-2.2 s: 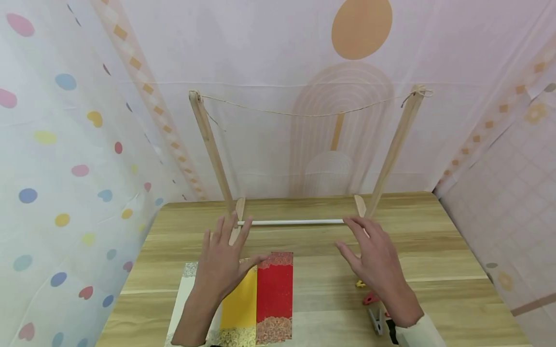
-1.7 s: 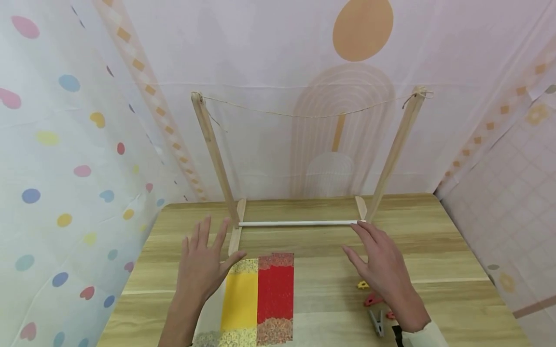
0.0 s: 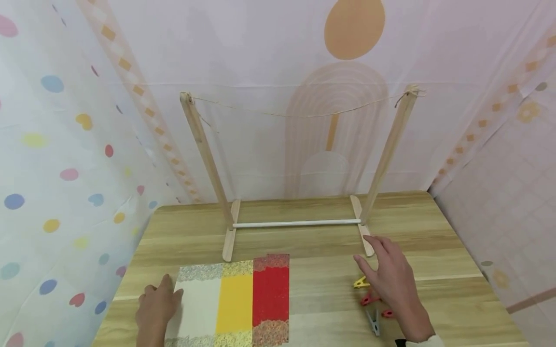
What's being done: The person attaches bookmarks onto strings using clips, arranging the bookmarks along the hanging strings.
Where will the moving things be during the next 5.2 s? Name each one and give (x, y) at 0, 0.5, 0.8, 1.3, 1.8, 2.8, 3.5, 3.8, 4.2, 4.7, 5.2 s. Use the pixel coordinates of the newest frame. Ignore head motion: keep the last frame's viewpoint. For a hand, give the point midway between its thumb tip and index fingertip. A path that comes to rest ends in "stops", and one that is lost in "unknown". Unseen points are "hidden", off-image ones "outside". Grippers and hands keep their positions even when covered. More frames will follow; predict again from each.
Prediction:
cream bookmark with patterned ends: (181, 308) (181, 308) (181, 308) (182, 307) (182, 304) (177, 306) (172, 287) (178, 275) (180, 263) (183, 252) (190, 234)
yellow clothespin: (361, 282) (361, 282) (361, 282) (361, 282) (366, 274) (370, 260) (367, 253) (363, 247) (364, 237) (356, 220) (349, 193)
left hand: (164, 280) (160, 294) (164, 295) (165, 294) (163, 293) (154, 285) (154, 268) (161, 261) (166, 249) (176, 238) (180, 220)
right hand: (346, 246) (352, 250) (357, 257) (359, 272) (359, 275) (359, 264) (359, 253) (356, 247) (360, 235) (351, 217) (345, 193)

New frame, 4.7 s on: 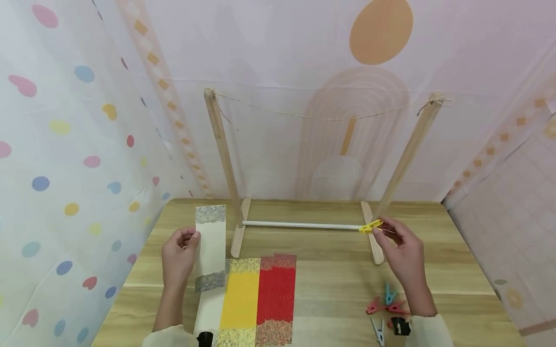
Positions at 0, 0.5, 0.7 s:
cream bookmark with patterned ends: (210, 249) (216, 229) (219, 219)
yellow clothespin: (371, 227) (366, 199) (363, 190)
left hand: (186, 231) (192, 214) (195, 205)
right hand: (362, 223) (358, 198) (355, 188)

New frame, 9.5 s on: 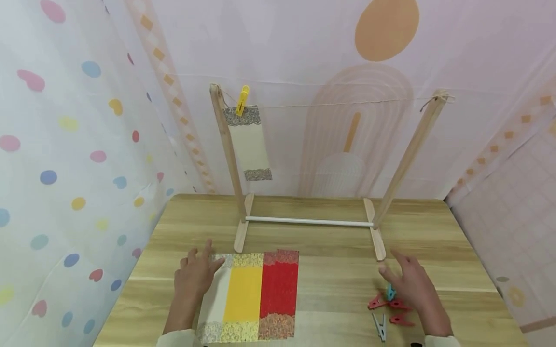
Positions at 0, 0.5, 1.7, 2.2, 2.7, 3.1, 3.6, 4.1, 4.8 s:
cream bookmark with patterned ends: (216, 297) (216, 297) (213, 295) (211, 295) (208, 293) (204, 292) (207, 277) (221, 248) (249, 208)
turquoise clothespin: (391, 292) (391, 292) (390, 292) (390, 286) (389, 279) (388, 271) (390, 261) (392, 253) (389, 226)
left hand: (205, 249) (202, 261) (198, 278) (195, 277) unknown
right hand: (372, 258) (374, 271) (376, 280) (378, 274) (381, 269) (381, 265) (385, 257) (385, 247) (384, 221)

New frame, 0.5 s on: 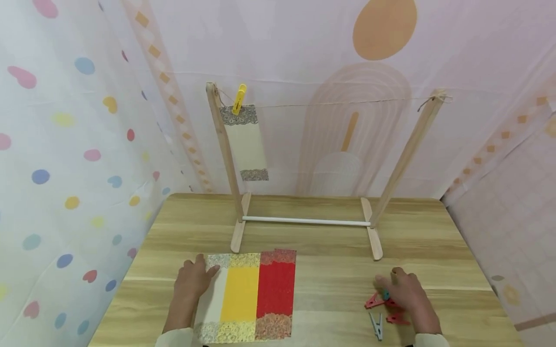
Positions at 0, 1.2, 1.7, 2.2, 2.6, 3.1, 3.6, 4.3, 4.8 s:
cream bookmark with patterned ends: (213, 297) (210, 296) (208, 295) (204, 294) (201, 292) (203, 277) (217, 248) (245, 208) (255, 191)
turquoise clothespin: (386, 295) (387, 292) (386, 286) (386, 279) (385, 271) (387, 261) (389, 253) (386, 227) (383, 195)
left hand: (198, 261) (195, 278) (191, 277) unknown
right hand: (371, 270) (373, 279) (374, 273) (378, 269) (378, 264) (381, 257) (382, 247) (382, 221) (379, 188)

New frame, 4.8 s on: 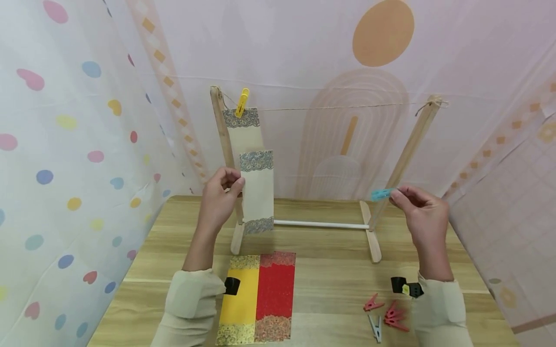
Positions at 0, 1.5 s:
cream bookmark with patterned ends: (257, 192) (269, 168)
turquoise clothespin: (381, 195) (312, 103)
left hand: (231, 179) (241, 155)
right hand: (378, 190) (311, 97)

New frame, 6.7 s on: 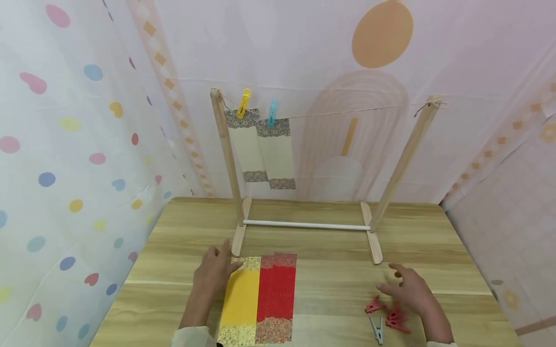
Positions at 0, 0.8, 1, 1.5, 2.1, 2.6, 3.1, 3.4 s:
yellow bookmark with patterned ends: (235, 301) (235, 300) (235, 298) (236, 299) (236, 298) (231, 300) (226, 299) (222, 295)
red clothespin: (394, 315) (394, 315) (394, 315) (392, 313) (387, 299) (387, 294) (391, 289) (391, 279)
left hand: (223, 249) (222, 257) (222, 260) (219, 264) (217, 264) (209, 262) (204, 260) (204, 254)
right hand: (368, 271) (370, 299) (373, 302) (379, 301) (374, 295) (377, 288) (381, 283) (382, 273)

